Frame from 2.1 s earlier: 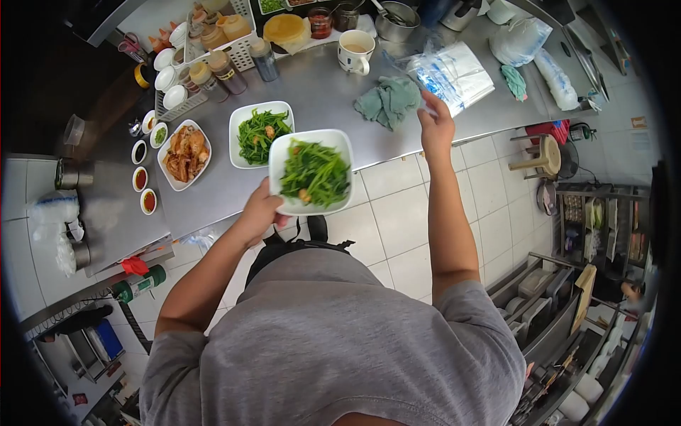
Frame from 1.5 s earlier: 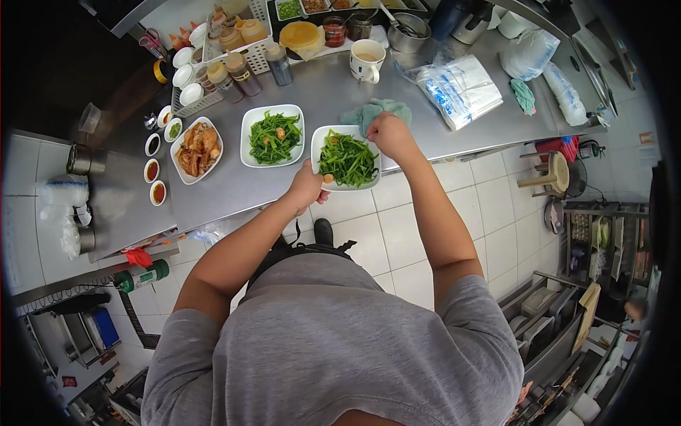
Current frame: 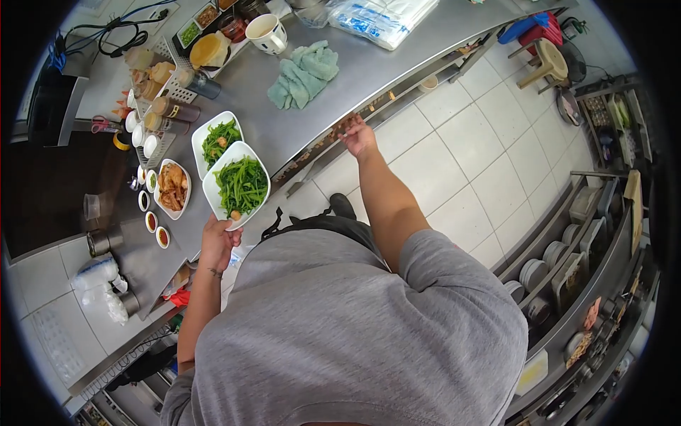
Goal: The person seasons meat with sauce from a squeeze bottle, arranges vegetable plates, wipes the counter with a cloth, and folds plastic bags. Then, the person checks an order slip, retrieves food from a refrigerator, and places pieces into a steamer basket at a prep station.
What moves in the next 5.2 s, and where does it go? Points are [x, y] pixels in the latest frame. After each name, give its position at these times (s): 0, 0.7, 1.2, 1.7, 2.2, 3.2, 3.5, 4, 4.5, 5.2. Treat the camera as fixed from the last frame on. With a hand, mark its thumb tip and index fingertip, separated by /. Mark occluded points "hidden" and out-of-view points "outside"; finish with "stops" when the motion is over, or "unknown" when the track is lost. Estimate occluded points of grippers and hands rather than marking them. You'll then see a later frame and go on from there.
white square plate of green vegetables: [237, 185] [253, 174] [249, 177] [169, 208] [120, 234] [112, 221] stops
white square plate of green vegetables: [217, 142] [217, 142] [217, 142] [217, 142] [217, 142] [217, 142] [217, 147] [216, 149] [213, 150] [206, 161]
wooden clothespin: hidden [366, 118] [248, 144] [200, 173] [229, 145] [213, 140] [227, 130] [225, 132] [207, 113] [209, 122]
left hand: [230, 220]/[233, 210] [236, 210]/[239, 199] [230, 212]/[231, 196] [167, 239]/[167, 227] [126, 247]/[126, 244] [196, 192]/[205, 183] [208, 176]/[212, 168] [214, 180]/[217, 171] [213, 180]/[216, 171] [212, 189]/[215, 181]
right hand: [348, 131]/[351, 112] [376, 121]/[378, 123] [258, 129]/[267, 122] [186, 139]/[194, 132] [239, 138]/[242, 135] [209, 112]/[215, 98] [222, 118]/[234, 107] [221, 120]/[223, 106] [212, 98]/[213, 97] [208, 104]/[216, 85]

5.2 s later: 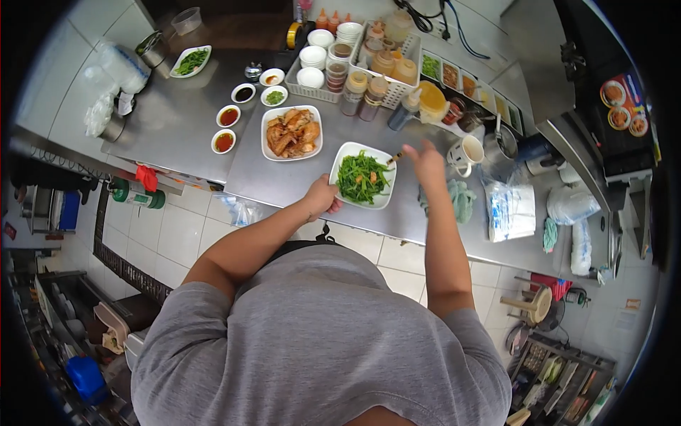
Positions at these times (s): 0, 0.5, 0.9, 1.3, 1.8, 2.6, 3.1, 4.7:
white square plate of green vegetables: [363, 176] [196, 127] [174, 102] [171, 89] stops
white square plate of chicken: [292, 133] [292, 133] [292, 133] [292, 133] [290, 131] [216, 70] [220, 64] [220, 64]
pale green cloth: [455, 200] [420, 165] [407, 147] [383, 163] [419, 170] [370, 180] [360, 180] [420, 195]
wooden clothespin: [395, 158] [204, 85] [171, 76] [167, 71] [163, 64] [163, 64] [163, 64] hidden
left hand: [333, 189]/[337, 184] [185, 155]/[188, 152] [171, 119]/[174, 117] [179, 98]/[184, 99] [268, 149]/[273, 152] [208, 83]/[214, 85] unknown
right hand: [409, 149]/[423, 144] [398, 163]/[417, 155] [382, 142]/[399, 135] [357, 161]/[373, 147] [400, 152]/[424, 148] [338, 180]/[351, 167] [341, 170]/[355, 159] [463, 315]/[468, 311]

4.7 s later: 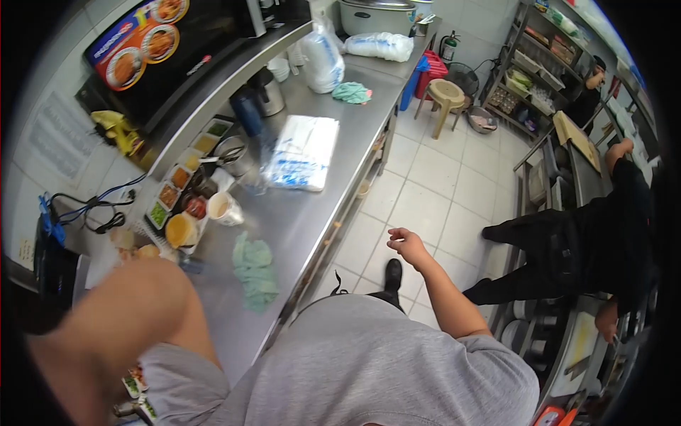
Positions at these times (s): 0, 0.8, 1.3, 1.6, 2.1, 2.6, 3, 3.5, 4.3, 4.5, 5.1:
green and pink cloth: [351, 93] [351, 93] [348, 88] [364, 78] stops
flat pack of plastic bags with blue print: [303, 152] [303, 152] [303, 152] [303, 152] [303, 152] [303, 152] [301, 150] [303, 142] [307, 132] [328, 93] [318, 120]

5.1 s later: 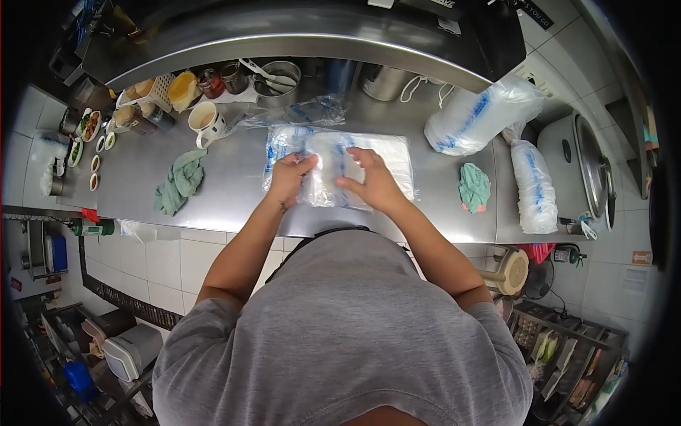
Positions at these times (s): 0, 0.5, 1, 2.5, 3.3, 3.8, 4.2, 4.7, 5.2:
large plastic bag of white containers: [481, 117] [481, 117] [481, 117] [481, 117] [481, 117] [481, 117] [481, 117] [488, 109] [500, 107]
flat pack of plastic bags with blue print: [351, 168] [362, 153] [321, 191] [316, 158] stops
clear plastic bag: hidden hidden hidden [436, 177] [506, 179] [516, 196] [518, 186] [451, 191] [452, 190]
left hand: [313, 153]/[312, 161] [311, 137]/[324, 173] [376, 175]/[373, 172] [444, 158]/[430, 132] [521, 175]/[519, 171] [543, 163]/[538, 168] [522, 157]/[518, 157] [442, 92]/[445, 97] [451, 155]/[442, 147]
right hand: [346, 177]/[352, 162] [412, 146]/[408, 133] [379, 185]/[377, 182] [472, 199]/[474, 186] [544, 180]/[541, 176] [564, 177]/[561, 182] [572, 158]/[564, 162] [488, 108]/[482, 109] [480, 171]/[482, 168]

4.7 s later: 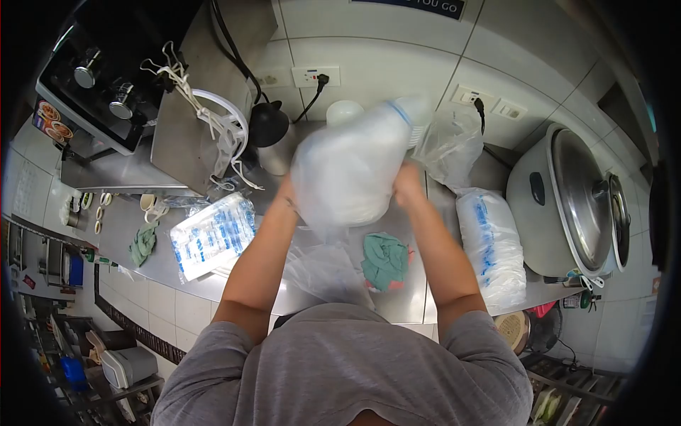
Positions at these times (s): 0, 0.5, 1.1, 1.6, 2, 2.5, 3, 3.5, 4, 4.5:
large plastic bag of white containers: [349, 170] [345, 168] [345, 168] [345, 168] [345, 168] [348, 164] [353, 165] [349, 139] [488, 234] [440, 326]
clear plastic bag: [325, 272] [327, 270] [309, 276] [316, 300] [386, 213] [344, 149] [355, 155] [355, 127] [485, 162] [432, 248]
left hand: [308, 161]/[319, 164] [327, 231]/[320, 222] [311, 278]/[296, 281] [283, 238]/[291, 247] [291, 125]/[305, 125] [319, 156]/[322, 152] [333, 174]/[331, 176] [314, 160]/[330, 173] [385, 202]/[394, 200] [394, 277]/[394, 256]
right hand: [388, 162]/[383, 164] [362, 247]/[370, 243] [324, 290]/[330, 282] [377, 305]/[382, 305] [468, 124]/[448, 109] [391, 159]/[394, 157] [384, 179]/[385, 185] [393, 155]/[378, 163] [501, 208]/[492, 198] [426, 266]/[444, 242]

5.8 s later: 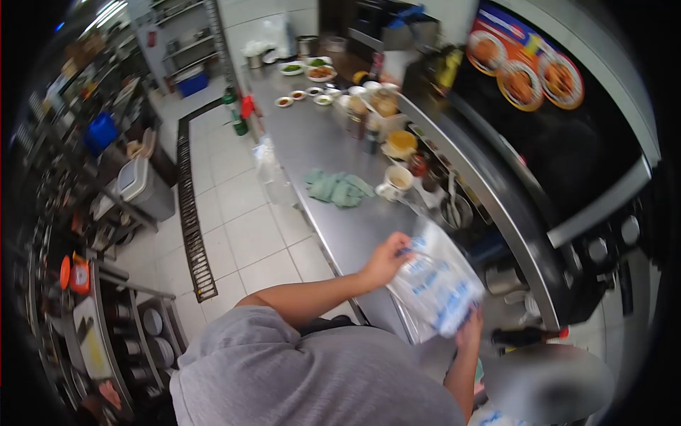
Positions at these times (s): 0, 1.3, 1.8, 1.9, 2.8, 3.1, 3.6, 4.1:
flat pack of plastic bags with blue print: [436, 282] [421, 282] [423, 285] [421, 280] [397, 251] [397, 251] hidden hidden
white paper order slip: hidden outside outside outside outside outside outside [224, 71]
left hand: [412, 257]/[409, 248] [401, 250]/[393, 233] [388, 285]/[396, 258] [375, 278]/[374, 252] [189, 287]/[188, 284] [177, 251]/[180, 250] [201, 119]/[203, 116] [214, 65]/[217, 56]
right hand: [470, 305]/[470, 296] [461, 307]/[485, 297] [421, 305]/[440, 292] [422, 305]/[441, 292] [271, 117]/[277, 107] [320, 29]/[328, 20] outside [227, 61]/[221, 59]

